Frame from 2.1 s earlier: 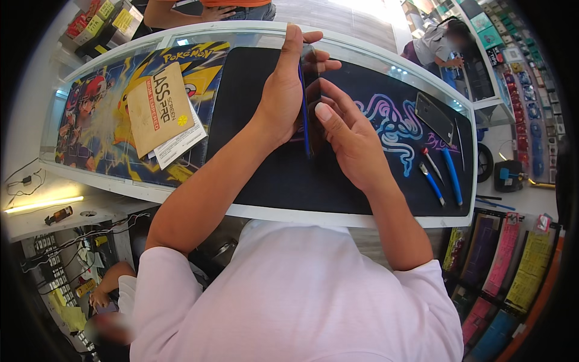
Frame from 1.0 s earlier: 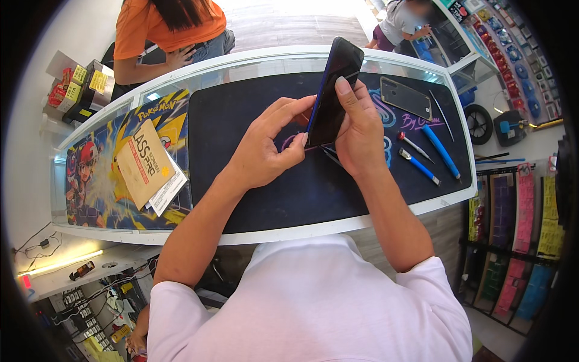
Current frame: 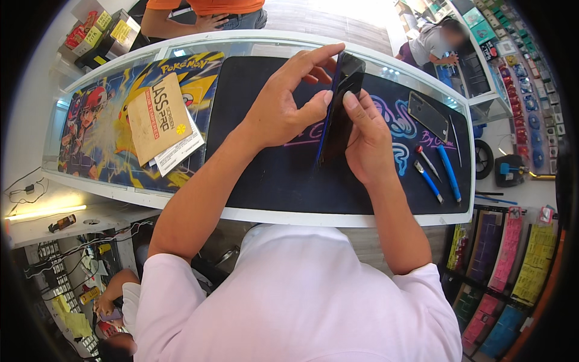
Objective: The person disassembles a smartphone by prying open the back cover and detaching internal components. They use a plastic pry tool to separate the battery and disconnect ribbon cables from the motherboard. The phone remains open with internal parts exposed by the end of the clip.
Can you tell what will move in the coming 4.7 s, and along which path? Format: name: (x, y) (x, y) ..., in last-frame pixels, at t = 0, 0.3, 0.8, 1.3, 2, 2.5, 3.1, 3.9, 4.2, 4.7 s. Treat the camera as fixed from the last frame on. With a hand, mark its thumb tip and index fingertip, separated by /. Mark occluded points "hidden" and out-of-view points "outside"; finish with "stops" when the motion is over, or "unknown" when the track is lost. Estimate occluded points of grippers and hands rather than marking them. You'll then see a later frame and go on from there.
blue phone back cover: (329, 107) (330, 106) (331, 106) (331, 108) (322, 115) (320, 116) (320, 110) hidden hidden hidden
left hand: (327, 100)/(339, 47) (329, 104)/(342, 49) (328, 107)/(343, 51) (325, 108)/(341, 52) (321, 97)/(331, 58) (322, 92)/(328, 59) (326, 86)/(333, 55) (315, 77)/(322, 61) (315, 69)/(325, 57) (320, 67)/(331, 56)
right hand: (352, 94)/(341, 85) (353, 93)/(341, 85) (353, 95)/(340, 87) (352, 98)/(339, 87) (341, 100)/(336, 89) (342, 99)/(339, 90) (345, 96)/(340, 89) (338, 104)/(340, 90) (334, 103)/(338, 90) (334, 101)/(338, 89)

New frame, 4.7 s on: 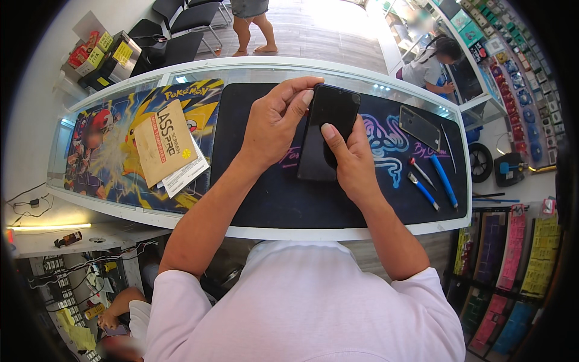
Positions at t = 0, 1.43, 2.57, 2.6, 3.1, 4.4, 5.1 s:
smartphone body: (329, 132) (340, 135) (335, 139) (335, 136) (337, 136) (348, 132) (340, 141)
left hand: (312, 93)/(321, 81) (316, 93)/(330, 89) (313, 111)/(306, 111) (312, 111)/(305, 111) (306, 98)/(308, 106) (302, 115)/(298, 116) (329, 131)/(334, 93)
right hand: (326, 124)/(330, 112) (341, 129)/(338, 103) (327, 130)/(336, 118) (325, 129)/(335, 117) (329, 125)/(334, 113) (346, 115)/(343, 108) (357, 112)/(340, 99)

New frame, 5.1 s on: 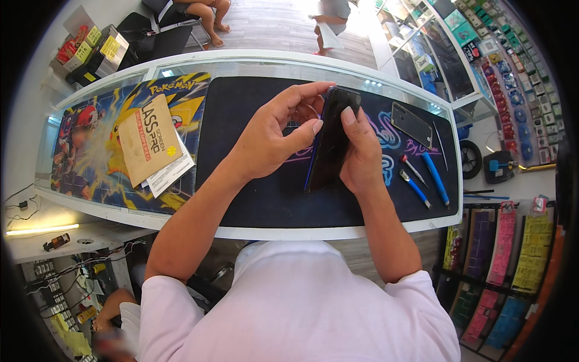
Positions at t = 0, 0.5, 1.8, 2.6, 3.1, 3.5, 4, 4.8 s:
smartphone body: (332, 138) (328, 138) (325, 138) (326, 144) (327, 144) (331, 141) (331, 152) (305, 183)
blue phone back cover: (317, 139) (311, 144) (305, 143) (308, 146) (307, 145) (336, 99) (334, 125) (304, 165)
left hand: (321, 127)/(327, 87) (313, 124)/(329, 86) (313, 104)/(324, 87) (310, 112)/(327, 93) (308, 108)/(328, 94) (309, 102)/(325, 94) (298, 132)/(311, 121) (261, 178)/(267, 165)
right hand: (351, 108)/(333, 94) (346, 111)/(332, 96) (341, 114)/(329, 100) (340, 116)/(325, 104) (337, 120)/(327, 105) (337, 119)/(332, 106) (326, 145)/(337, 125) (300, 185)/(311, 157)

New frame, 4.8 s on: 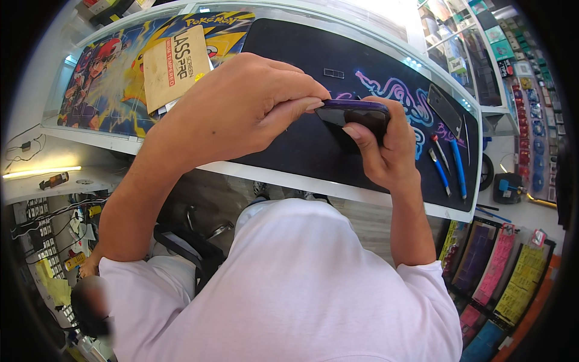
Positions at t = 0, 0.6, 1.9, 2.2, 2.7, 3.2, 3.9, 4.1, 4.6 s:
smartphone body: (351, 123) (348, 124) (341, 118) (342, 117) (329, 117) (288, 134) (311, 141) (320, 139) (324, 143)
blue phone back cover: (354, 104) (349, 107) (347, 103) (347, 100) (336, 103) (289, 129) (313, 138) (322, 135) (328, 137)
left hand: (308, 105)/(314, 96) (307, 109)/(318, 100) (307, 111)/(345, 94) (317, 107)/(350, 89) (313, 102)/(329, 90) (261, 133)/(272, 120) (258, 136)/(252, 135) (271, 132)/(271, 122) (293, 136)/(292, 125)
right hand: (342, 127)/(359, 100) (337, 133)/(351, 104) (324, 141)/(336, 114) (325, 139)/(335, 111) (317, 139)/(333, 110) (293, 150)/(311, 133) (331, 152)/(338, 131) (339, 156)/(349, 141) (339, 154)/(346, 135)

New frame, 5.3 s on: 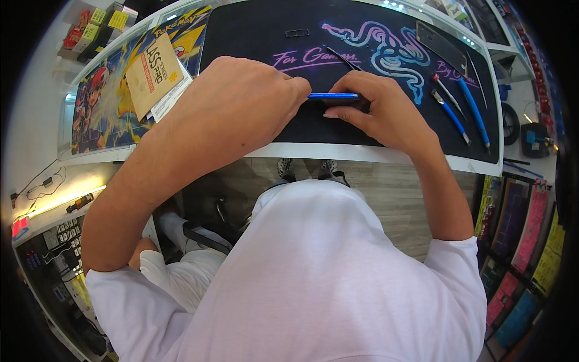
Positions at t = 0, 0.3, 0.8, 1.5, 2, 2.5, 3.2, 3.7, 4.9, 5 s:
smartphone body: (320, 102) (326, 96) (352, 101) (351, 97) (361, 77) (313, 78) (314, 78) (341, 65) (381, 75) (384, 77)
blue phone back cover: (324, 96) (331, 89) (353, 95) (352, 91) (374, 53) (319, 54) (323, 44) (331, 62) (362, 35) (366, 32)
left hand: (293, 102)/(289, 92) (299, 89)/(301, 80) (326, 101)/(322, 95) (334, 96)/(324, 85) (323, 61)/(339, 43) (276, 65)/(290, 50) (292, 52)/(303, 46) (348, 18)/(345, 24) (358, 47)/(362, 27) (358, 43)/(359, 26)
right hand: (328, 113)/(336, 97) (331, 112)/(335, 94) (330, 114)/(333, 95) (327, 112)/(327, 90) (360, 81)/(362, 56) (315, 84)/(317, 58) (334, 62)/(332, 32) (344, 30)/(368, 1) (430, 48)/(390, 15) (432, 49)/(392, 16)

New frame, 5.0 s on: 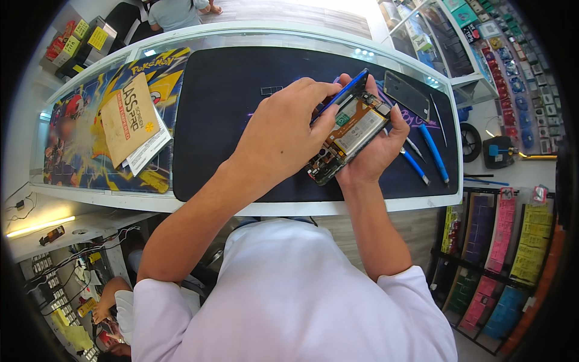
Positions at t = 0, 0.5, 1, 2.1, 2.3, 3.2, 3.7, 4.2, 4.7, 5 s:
smartphone body: (351, 136) (342, 139) (353, 143) (308, 101) (309, 93) (272, 89) stops
blue phone back cover: (339, 98) (329, 87) (278, 80) hidden hidden hidden hidden hidden hidden hidden
left hand: (331, 110)/(334, 91) (322, 88)/(320, 71) (273, 64)/(273, 56) (273, 44)/(293, 64) (262, 36)/(304, 52) (252, 36)/(315, 57) (253, 35)/(320, 57) (251, 38)/(314, 56) (258, 42)/(313, 51) (266, 48)/(309, 57)
right hand: (399, 109)/(364, 74) (383, 120)/(363, 83) (398, 124)/(372, 83) (342, 120)/(339, 104) (333, 120)/(329, 105) (333, 134)/(333, 126) (330, 137)/(330, 142) (337, 132)/(335, 124) (300, 126)/(300, 145) (295, 116)/(294, 145)

